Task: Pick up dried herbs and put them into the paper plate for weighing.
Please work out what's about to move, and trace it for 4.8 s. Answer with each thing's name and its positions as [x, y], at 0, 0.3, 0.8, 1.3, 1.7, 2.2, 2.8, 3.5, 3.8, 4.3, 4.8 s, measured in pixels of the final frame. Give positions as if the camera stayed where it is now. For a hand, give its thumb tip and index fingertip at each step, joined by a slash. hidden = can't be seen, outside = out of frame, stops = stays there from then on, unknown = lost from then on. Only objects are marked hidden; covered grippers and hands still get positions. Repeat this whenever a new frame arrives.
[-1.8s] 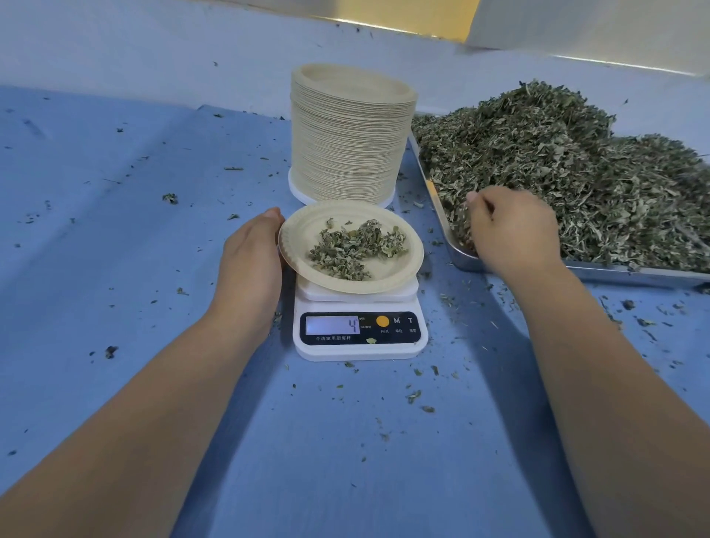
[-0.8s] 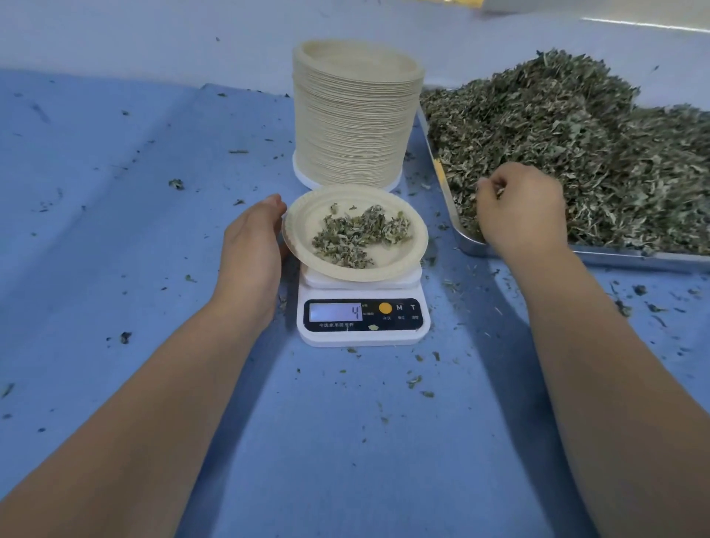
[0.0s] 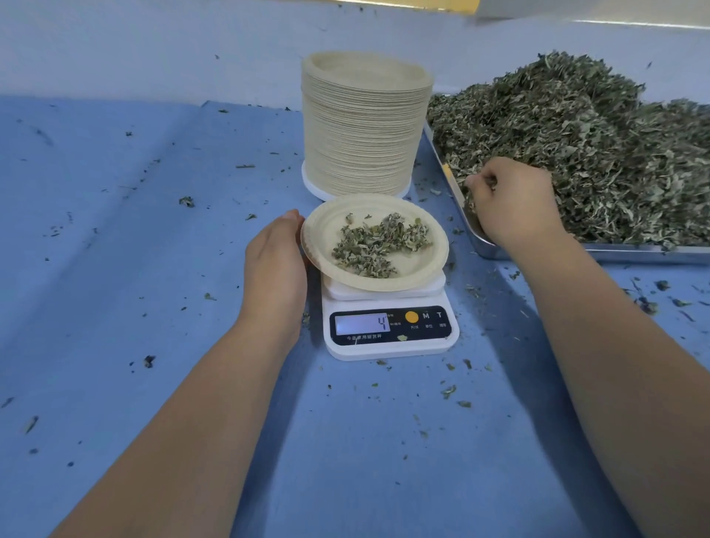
pinch of dried green herbs: hidden hidden hidden [497, 172] [445, 148] [358, 208] [375, 217] [377, 228] stops
left hand: [300, 219]/[308, 222] [302, 220]/[299, 248] [301, 216]/[285, 244] [300, 220]/[306, 237] [301, 217]/[308, 231] [298, 215]/[313, 212] [302, 216]/[317, 201] [296, 216]/[303, 192] [344, 220]/[359, 196] [357, 219]/[364, 233] [317, 204]/[291, 179]
right hand: [472, 174]/[483, 189] [476, 169]/[486, 185] [486, 160]/[495, 181] [487, 152]/[493, 168] [444, 107]/[444, 121] [329, 148]/[360, 183] [372, 164]/[366, 182] [442, 238]/[393, 206] [400, 207]/[372, 206] [473, 204]/[491, 240] [443, 196]/[444, 205]

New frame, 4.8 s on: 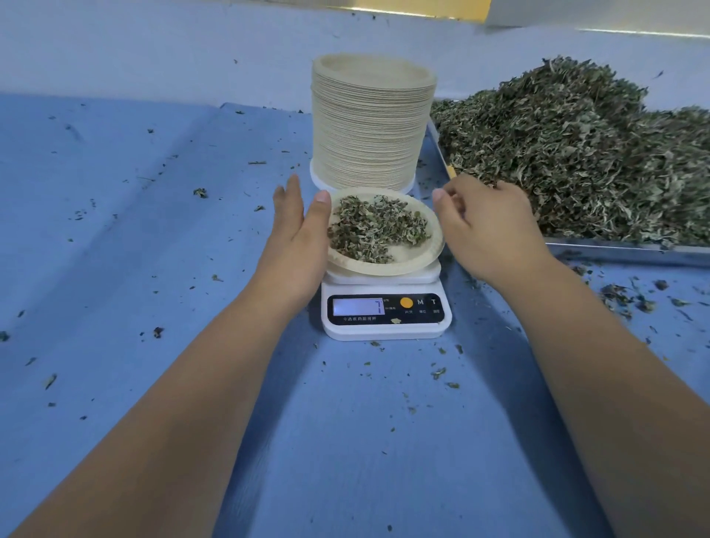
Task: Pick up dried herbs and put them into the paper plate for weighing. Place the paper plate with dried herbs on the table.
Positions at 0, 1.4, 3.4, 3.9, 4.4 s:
beige paper plate: [380, 231] outside hidden outside outside
pinch of dried green herbs: [376, 217] outside hidden outside outside
left hand: [320, 192]/[297, 170] outside outside outside outside
right hand: [441, 189]/[443, 199] outside/[11, 217] unknown

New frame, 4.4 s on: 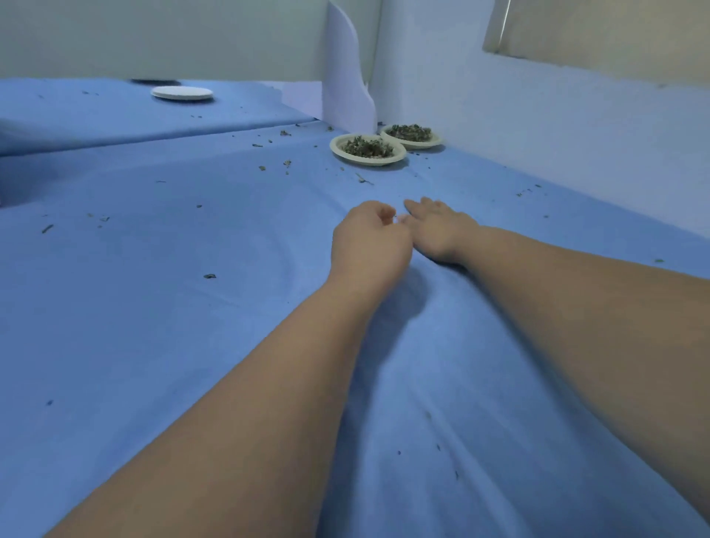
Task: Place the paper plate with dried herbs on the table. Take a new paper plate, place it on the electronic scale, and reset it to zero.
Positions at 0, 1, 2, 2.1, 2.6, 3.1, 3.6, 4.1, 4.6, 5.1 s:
left hand: [392, 229]/[398, 211] outside/[633, 497] unknown
right hand: [401, 215]/[408, 200] outside unknown

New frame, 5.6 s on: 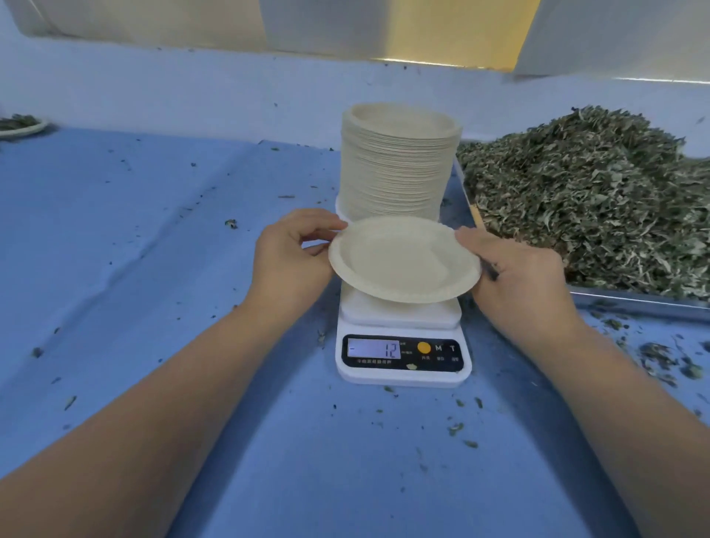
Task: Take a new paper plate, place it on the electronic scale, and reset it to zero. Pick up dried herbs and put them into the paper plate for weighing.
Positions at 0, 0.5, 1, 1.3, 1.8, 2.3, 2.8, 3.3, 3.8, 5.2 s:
beige paper plate: [405, 258] [401, 281] stops
handful of dried green herbs: hidden hidden hidden hidden hidden [514, 242] [382, 267] [394, 278] stops
left hand: [342, 247]/[349, 228] [317, 264]/[330, 248] [316, 259]/[321, 244] [312, 263]/[322, 249] [295, 260]/[317, 247] [291, 251]/[311, 242] [294, 250]/[312, 244] [303, 258]/[321, 249] [304, 259]/[321, 250] [310, 262]/[329, 249]
right hand: [473, 261]/[466, 229] [507, 251]/[495, 215] [502, 238]/[514, 252] [496, 249]/[519, 275] [482, 245]/[514, 282] [505, 207]/[529, 251] [364, 239]/[387, 261] [489, 232]/[507, 263] [474, 219]/[487, 244] [499, 213]/[521, 247]

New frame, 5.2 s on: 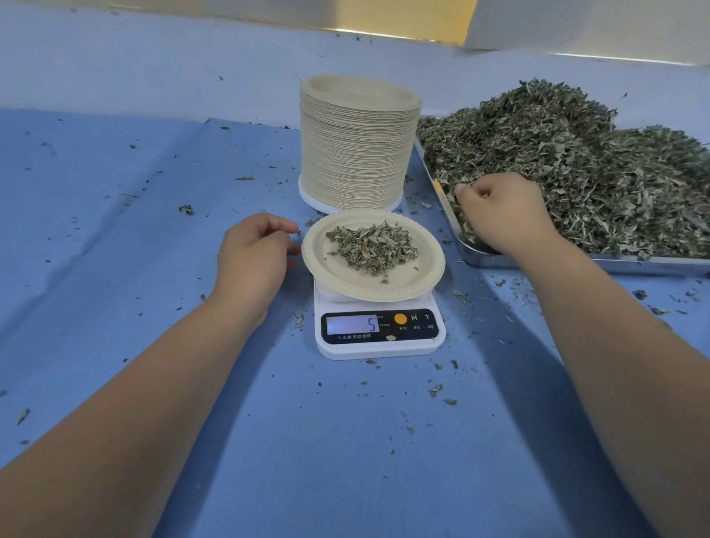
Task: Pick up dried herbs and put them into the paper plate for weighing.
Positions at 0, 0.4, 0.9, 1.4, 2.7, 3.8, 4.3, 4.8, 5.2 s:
clump of dried green herbs: hidden [477, 209] [475, 170] [333, 194] [343, 220] [366, 244] stops
left hand: [279, 244]/[298, 230] [280, 246]/[300, 233] [279, 244]/[300, 233] [288, 228]/[306, 223] [313, 237]/[348, 211] [334, 243]/[356, 207] [326, 243]/[347, 214] [328, 242]/[346, 211] [324, 238]/[342, 209]
right hand: [460, 185]/[482, 217] [446, 196]/[472, 208] [446, 135]/[455, 174] [289, 203]/[313, 193] [328, 218]/[343, 210] [404, 233]/[394, 217] [402, 257]/[386, 225] [352, 384]/[342, 391] [367, 367]/[351, 381]

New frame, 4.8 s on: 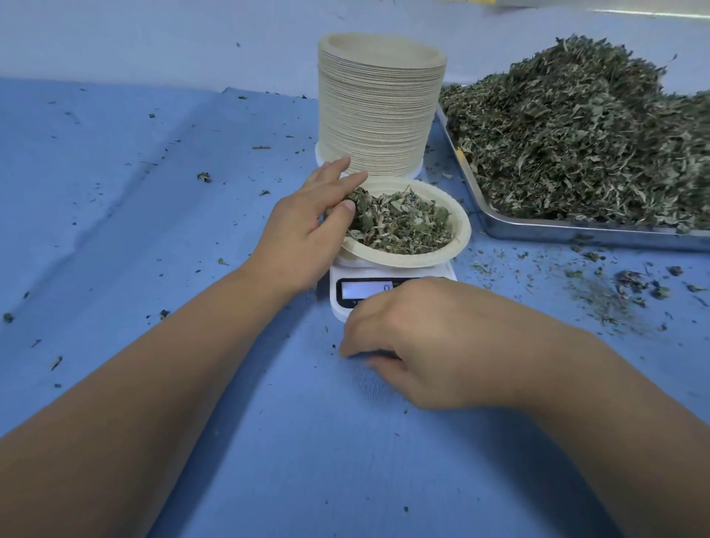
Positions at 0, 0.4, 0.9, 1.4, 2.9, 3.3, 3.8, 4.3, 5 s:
small dried herb leaf: [374, 342] [376, 344] [406, 308] [439, 204] hidden hidden hidden hidden hidden
small tuft of dried herbs: hidden hidden hidden hidden [375, 149] [509, 190] hidden hidden hidden
tuft of dried herbs: hidden hidden hidden hidden hidden hidden hidden [422, 208] [413, 150]
left hand: [345, 207]/[364, 176] [340, 203]/[360, 173] [341, 204]/[361, 175] [339, 200]/[359, 172] [332, 197]/[353, 179] [342, 201]/[366, 180] [344, 204]/[367, 183] [343, 203]/[359, 179] [343, 198]/[356, 177]
right hand: [367, 346]/[356, 353] [382, 331]/[366, 344] [423, 305]/[415, 307] [461, 202]/[440, 198] [374, 140]/[376, 134] [515, 168]/[519, 159] [420, 178]/[417, 167] [408, 211]/[397, 198] [429, 148]/[421, 127]

